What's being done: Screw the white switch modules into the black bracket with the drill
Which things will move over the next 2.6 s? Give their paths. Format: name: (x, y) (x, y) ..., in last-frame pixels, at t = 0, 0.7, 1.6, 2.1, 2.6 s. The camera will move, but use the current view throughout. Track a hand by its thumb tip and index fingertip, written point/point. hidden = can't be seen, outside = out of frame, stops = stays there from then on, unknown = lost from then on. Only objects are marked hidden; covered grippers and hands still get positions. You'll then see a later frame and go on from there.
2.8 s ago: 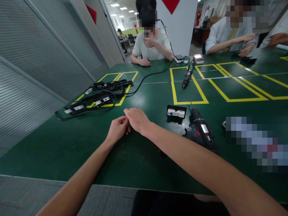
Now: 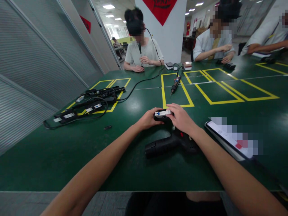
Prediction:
black bracket: (162, 116) (75, 147) (71, 157) stops
white switch module: (162, 113) (170, 106) (113, 127) (68, 143) (72, 143)
left hand: (164, 123)/(164, 109) (82, 148)/(72, 145) (118, 132)/(114, 125) (74, 141)/(68, 137) (79, 141)/(79, 139)
right hand: (169, 114)/(166, 112) (178, 103)/(175, 102) (144, 139)/(139, 128) (143, 143)/(138, 138) (143, 144)/(139, 140)

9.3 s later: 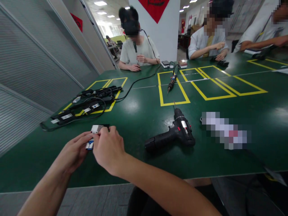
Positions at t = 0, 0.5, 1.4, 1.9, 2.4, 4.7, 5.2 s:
black cordless drill: (179, 130) (179, 130) (180, 131) (205, 142) (213, 138) hidden hidden
black bracket: (98, 136) (158, 117) (162, 117) (162, 117) (162, 117) (166, 119) (166, 119)
white switch module: (93, 136) (159, 118) (162, 119) (162, 119) (162, 119) (164, 120) (164, 121)
left hand: (94, 134)/(98, 135) (159, 120)/(161, 115) (169, 147)/(166, 135) (187, 168)/(183, 145) outside/(201, 175) (161, 123)/(166, 116) (161, 123)/(166, 116)
right hand: (94, 137)/(100, 134) (190, 142)/(185, 136) (186, 166)/(181, 160) (196, 149)/(193, 137) (210, 142)/(193, 137) unknown

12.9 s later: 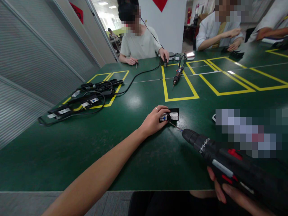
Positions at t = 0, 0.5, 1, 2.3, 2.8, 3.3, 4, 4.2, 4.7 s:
right hand: (219, 183)/(211, 176) (218, 184)/(212, 178) (218, 182)/(211, 176) (218, 179)/(210, 179) (220, 182)/(211, 182) (220, 181)/(212, 182) (223, 176)/(212, 179) (223, 177)/(213, 181) (222, 179)/(212, 182)

